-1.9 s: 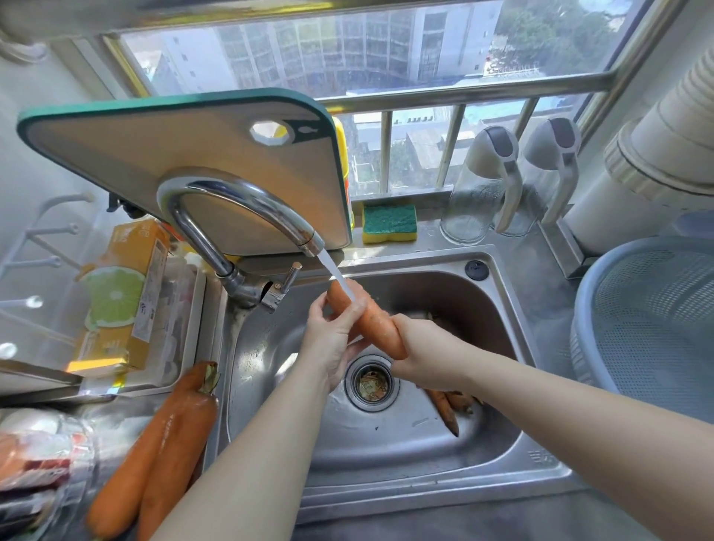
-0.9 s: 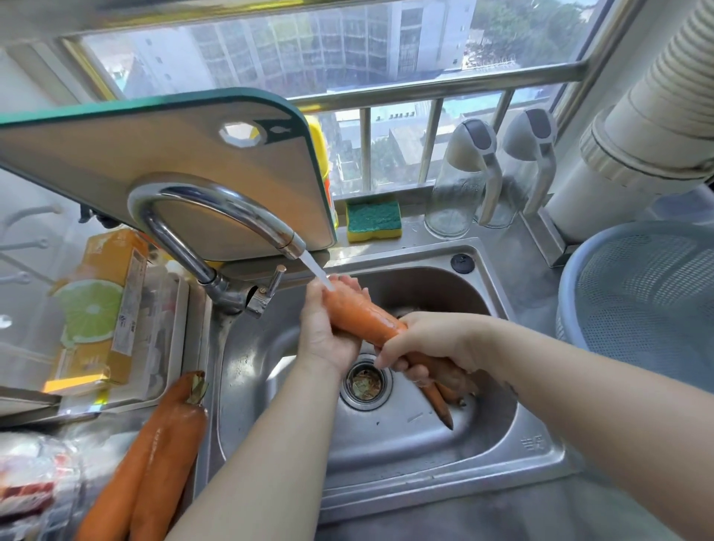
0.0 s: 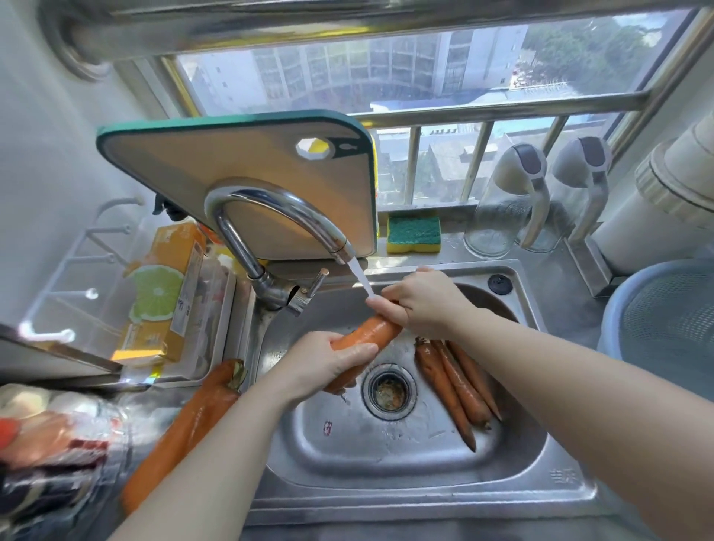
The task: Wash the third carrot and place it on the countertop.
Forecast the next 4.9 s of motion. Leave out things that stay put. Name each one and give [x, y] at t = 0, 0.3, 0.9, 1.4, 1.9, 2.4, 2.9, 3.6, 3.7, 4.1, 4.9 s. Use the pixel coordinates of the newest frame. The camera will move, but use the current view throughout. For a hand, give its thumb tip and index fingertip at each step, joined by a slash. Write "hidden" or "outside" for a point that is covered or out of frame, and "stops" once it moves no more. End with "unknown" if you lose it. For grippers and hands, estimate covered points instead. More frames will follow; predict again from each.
large orange carrot: [376, 332] [363, 337] [354, 355] [361, 353] [382, 322] [434, 303] [434, 298] [427, 295] [424, 296] [425, 290] [425, 287]
left hand: [379, 348]/[368, 357] [368, 354]/[362, 368] [344, 340]/[370, 385] [357, 336]/[384, 377] [357, 325]/[367, 340] [388, 307]/[396, 307] [383, 305]/[395, 295] [381, 299]/[388, 293] [378, 303]/[383, 292] [375, 290]/[379, 291] [379, 295]/[386, 290]
right hand: [365, 297]/[398, 313] [369, 293]/[395, 274] [359, 296]/[369, 294] [360, 302]/[368, 302] [375, 300]/[376, 309] [429, 284]/[434, 279] [431, 277]/[430, 279] [423, 275]/[424, 280] [420, 275]/[421, 281] [420, 271]/[424, 271] [421, 267]/[426, 267]

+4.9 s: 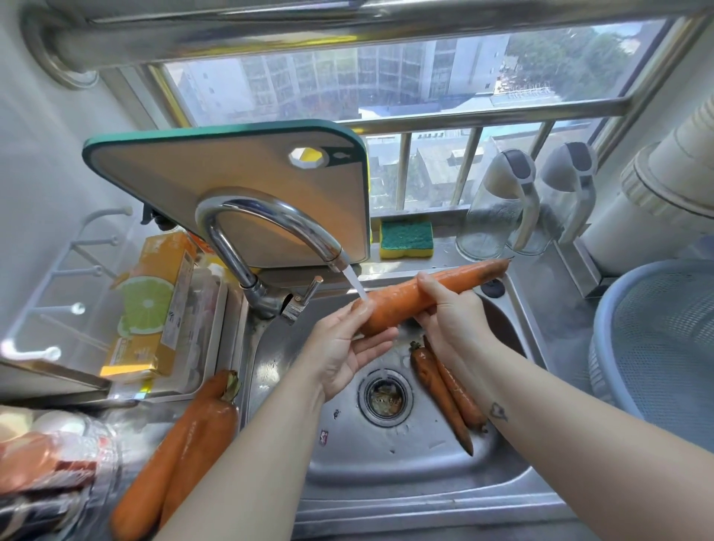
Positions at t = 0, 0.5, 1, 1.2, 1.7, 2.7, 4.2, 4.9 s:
large orange carrot: [419, 293] [424, 317] [423, 324] [418, 324] [423, 317] [429, 305] [352, 337] [355, 336]
left hand: [375, 302]/[381, 297] [393, 320]/[387, 290] [367, 282]/[375, 285] [387, 301]/[363, 276] [346, 289]/[367, 288] [355, 297]/[372, 297] [344, 362]/[366, 382] [338, 363]/[361, 386]
right hand: [416, 273]/[420, 272] [426, 293]/[422, 315] [416, 298]/[417, 323] [417, 298]/[411, 325] [419, 297]/[414, 306] [411, 287]/[411, 293] [353, 338]/[349, 312] [376, 336]/[394, 357]

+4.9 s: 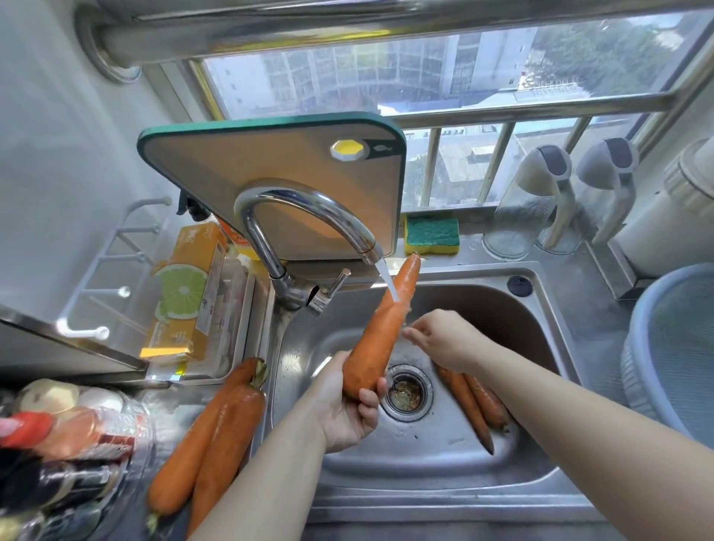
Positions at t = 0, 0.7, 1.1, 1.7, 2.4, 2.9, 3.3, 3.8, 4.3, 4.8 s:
large orange carrot: [383, 329] [391, 353] [394, 358] [380, 378] [377, 375] [373, 372] [386, 374] [379, 386] [373, 378] [372, 372]
left hand: [365, 355]/[388, 378] [394, 320]/[397, 335] [412, 351]/[405, 355] [395, 372]/[395, 383] [390, 351]/[400, 368] [379, 339]/[404, 368] [397, 325]/[399, 346] [394, 332]/[400, 355] [393, 328]/[398, 348] [399, 320]/[393, 339]
right hand: [402, 330]/[419, 352] [392, 297]/[385, 306] [389, 302]/[389, 317] [399, 291]/[390, 305] [374, 303]/[375, 301] [379, 300]/[377, 298] [381, 289]/[370, 289] [379, 304]/[373, 302] [385, 307]/[377, 298] [389, 298]/[386, 295]

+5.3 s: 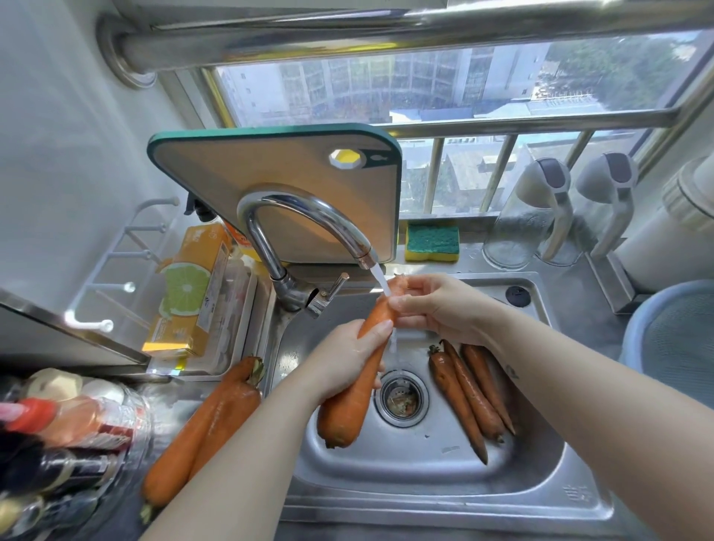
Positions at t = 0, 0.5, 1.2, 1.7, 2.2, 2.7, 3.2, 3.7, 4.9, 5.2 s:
large orange carrot: [364, 369] [371, 378] [379, 391] [379, 389] [394, 364] [381, 388] [365, 381] [362, 381] [380, 355] [378, 354]
left hand: [391, 319]/[387, 338] [395, 334]/[385, 352] [409, 395]/[400, 384] [405, 367]/[396, 372] [403, 367]/[381, 327] [407, 367]/[401, 369] [393, 360]/[391, 368] [394, 358]/[392, 359] [391, 356]/[371, 348] [386, 357]/[366, 345]
right hand: [389, 303]/[381, 297] [378, 306]/[377, 310] [404, 291]/[393, 312] [387, 293]/[384, 306] [393, 293]/[387, 313] [378, 309]/[379, 306] [387, 317]/[371, 303] [385, 295]/[371, 299] [374, 308]/[378, 305] [394, 283]/[376, 301]

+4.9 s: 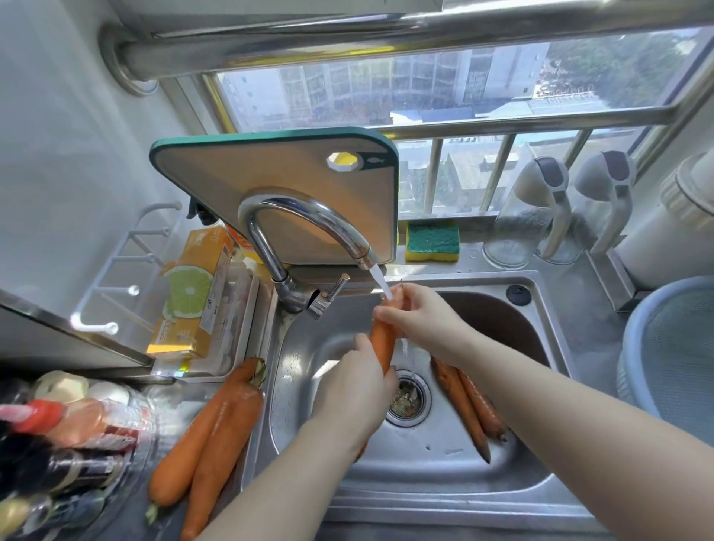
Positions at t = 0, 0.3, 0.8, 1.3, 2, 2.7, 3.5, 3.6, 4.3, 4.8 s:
large orange carrot: [380, 355] [378, 353] [376, 357] [380, 352] [376, 389] [361, 387] [369, 387] [364, 387] [372, 373] [398, 336]
left hand: [391, 355]/[371, 347] [386, 357]/[366, 345] [387, 357]/[367, 347] [389, 357]/[370, 345] [400, 356]/[399, 371] [367, 334]/[398, 360] [376, 330]/[407, 347] [371, 328]/[409, 347] [377, 313]/[402, 336] [412, 318]/[418, 301]
right hand: [374, 308]/[378, 305] [394, 283]/[376, 301] [382, 303]/[372, 300] [401, 277]/[380, 293] [390, 281]/[389, 297] [387, 314]/[371, 312] [389, 275]/[366, 284] [391, 281]/[365, 286] [391, 268]/[376, 295] [399, 272]/[402, 280]

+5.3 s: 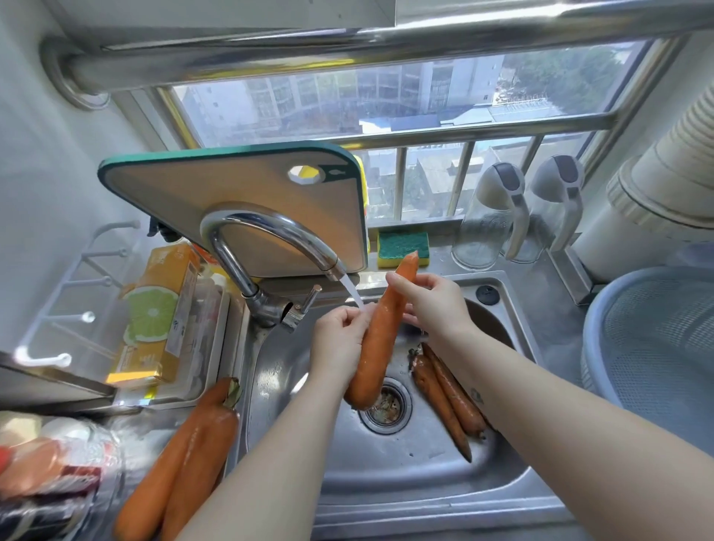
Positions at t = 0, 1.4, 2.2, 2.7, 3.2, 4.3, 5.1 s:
large orange carrot: [382, 332] [346, 368] [341, 377] [360, 376] [391, 324] [377, 334] [350, 359]
left hand: [374, 300]/[374, 322] [351, 308]/[365, 316] [335, 334]/[360, 360] [341, 335]/[382, 368] [388, 308]/[393, 316] [368, 318]/[377, 350] [360, 396]/[347, 365]
right hand: [385, 273]/[394, 277] [339, 288]/[332, 314] [348, 286]/[331, 293] [371, 281]/[356, 303] [420, 240]/[404, 257] [428, 268]/[404, 268] [349, 325]/[350, 321]

